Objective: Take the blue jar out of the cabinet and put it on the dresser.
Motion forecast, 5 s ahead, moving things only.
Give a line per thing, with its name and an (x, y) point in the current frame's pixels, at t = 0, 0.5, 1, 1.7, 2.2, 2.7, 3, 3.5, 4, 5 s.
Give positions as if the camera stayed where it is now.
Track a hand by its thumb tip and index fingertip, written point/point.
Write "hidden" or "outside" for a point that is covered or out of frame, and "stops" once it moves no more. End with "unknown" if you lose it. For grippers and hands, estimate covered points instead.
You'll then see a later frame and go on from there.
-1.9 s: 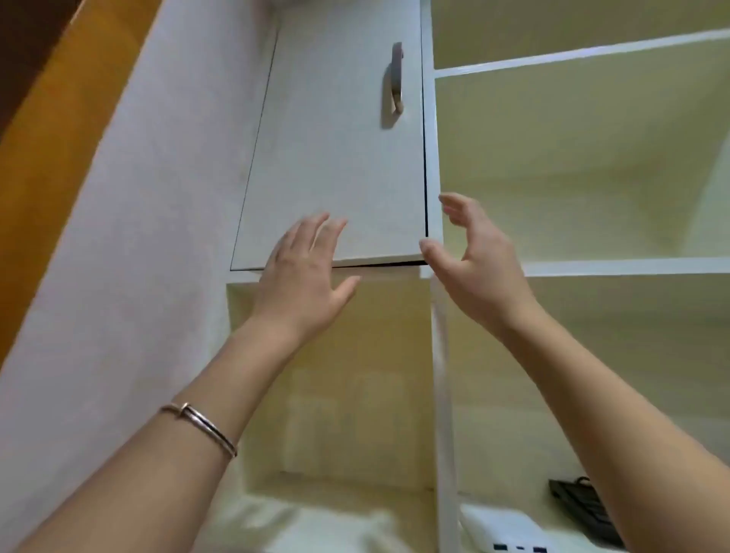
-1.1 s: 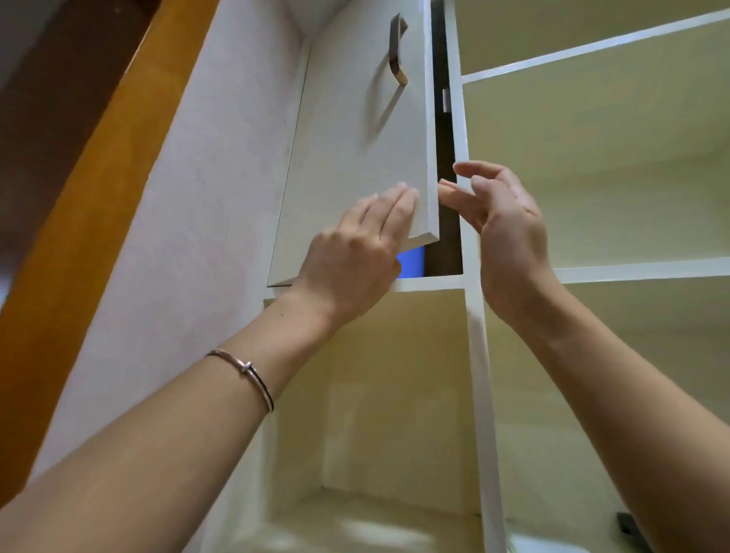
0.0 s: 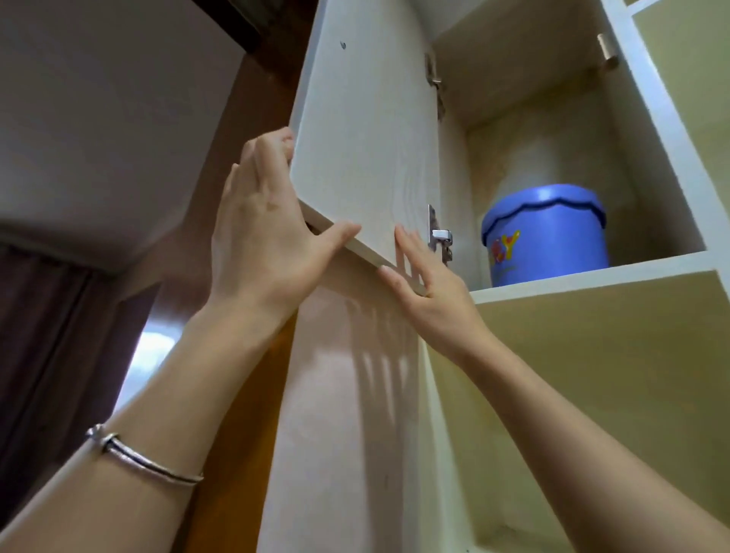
white cabinet door with metal handle: (371, 131) (355, 111) (369, 159) (369, 159) (369, 159) hidden hidden hidden hidden hidden
blue lidded jar with yellow knob: (545, 237) (545, 237) (545, 237) (539, 214) (582, 117) hidden hidden hidden hidden hidden
left hand: (359, 223)/(292, 142) (330, 239)/(278, 147) (515, 223)/(482, 207) (548, 232)/(515, 250) (623, 180)/(543, 157) unknown
right hand: (377, 263)/(389, 217) (385, 257)/(390, 236) (577, 186)/(595, 151) (509, 208)/(571, 216) (570, 107)/(628, 121) unknown

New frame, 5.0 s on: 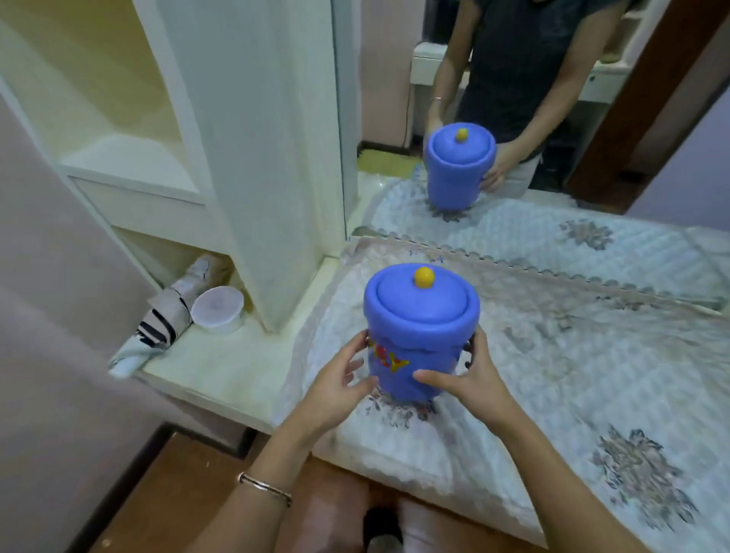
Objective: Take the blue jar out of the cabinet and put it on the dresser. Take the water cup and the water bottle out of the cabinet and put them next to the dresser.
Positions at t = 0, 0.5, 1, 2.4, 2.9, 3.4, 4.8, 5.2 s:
blue lidded jar with yellow knob: (419, 331) (410, 325) (404, 322) hidden hidden hidden hidden hidden
left hand: (379, 374)/(368, 326) (352, 339)/(367, 330) (365, 292)/(384, 301) unknown
right hand: (414, 379)/(447, 314) (405, 372)/(441, 324) (452, 333)/(451, 321) unknown

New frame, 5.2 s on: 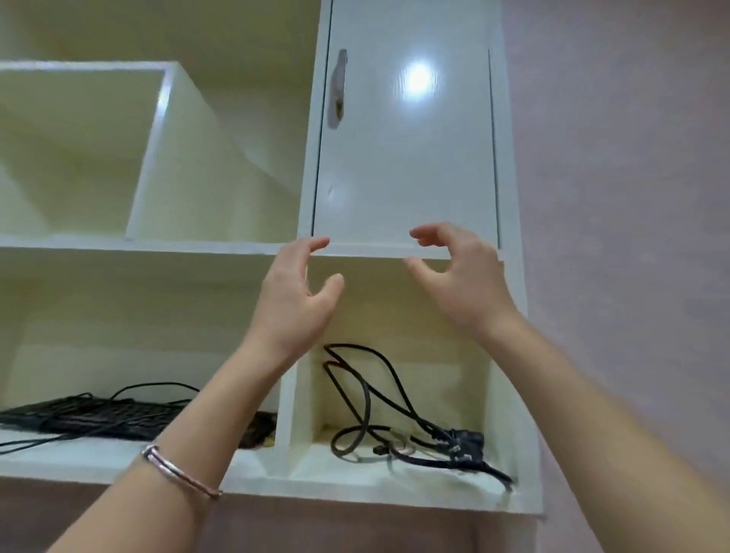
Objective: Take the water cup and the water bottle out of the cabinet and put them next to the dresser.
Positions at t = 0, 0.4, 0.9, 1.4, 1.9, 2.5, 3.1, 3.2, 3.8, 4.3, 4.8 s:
white cabinet door with metal handle: (408, 114) (408, 114) (407, 123) (406, 91) (548, 31) (558, 16) (547, 70) stops
light blue cartoon water cup: hidden hidden hidden hidden (375, 198) (375, 198) (375, 198) (375, 198) (377, 200) (352, 144) (101, 81)
clear plastic water bottle: hidden hidden hidden hidden (429, 185) (429, 185) (429, 185) (429, 185) (429, 195) (420, 150) (303, 133)
left hand: (340, 270)/(332, 229) (325, 212)/(298, 177) (338, 188)/(311, 150) (342, 169)/(345, 131) (572, 94)/(595, 43) (621, 109)/(636, 36) (367, 216)/(363, 194) (370, 214)/(358, 183) (400, 232)/(361, 211) (395, 163)/(344, 141) (162, 148)/(65, 65)
right hand: (406, 254)/(405, 229) (342, 178)/(355, 144) (333, 109)/(322, 84) (319, 100)/(339, 39) outside outside (421, 143)/(416, 111) (424, 173)/(433, 149) (423, 211)/(459, 193) (394, 163)/(429, 149) (261, 145)/(316, 131)

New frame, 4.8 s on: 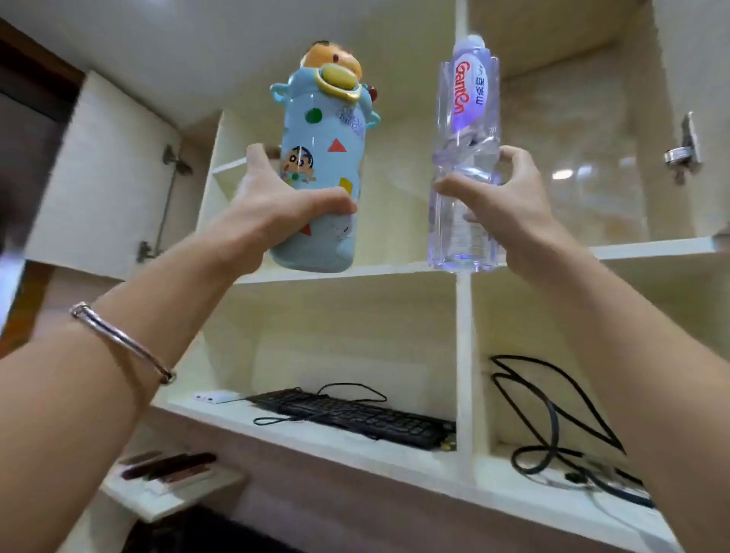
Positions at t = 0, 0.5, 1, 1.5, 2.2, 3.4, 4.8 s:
clear plastic water bottle: (467, 157) (176, 470) hidden hidden hidden hidden hidden
left hand: (361, 199)/(297, 157) outside unknown
right hand: (432, 178)/(474, 150) outside/(199, 447) unknown

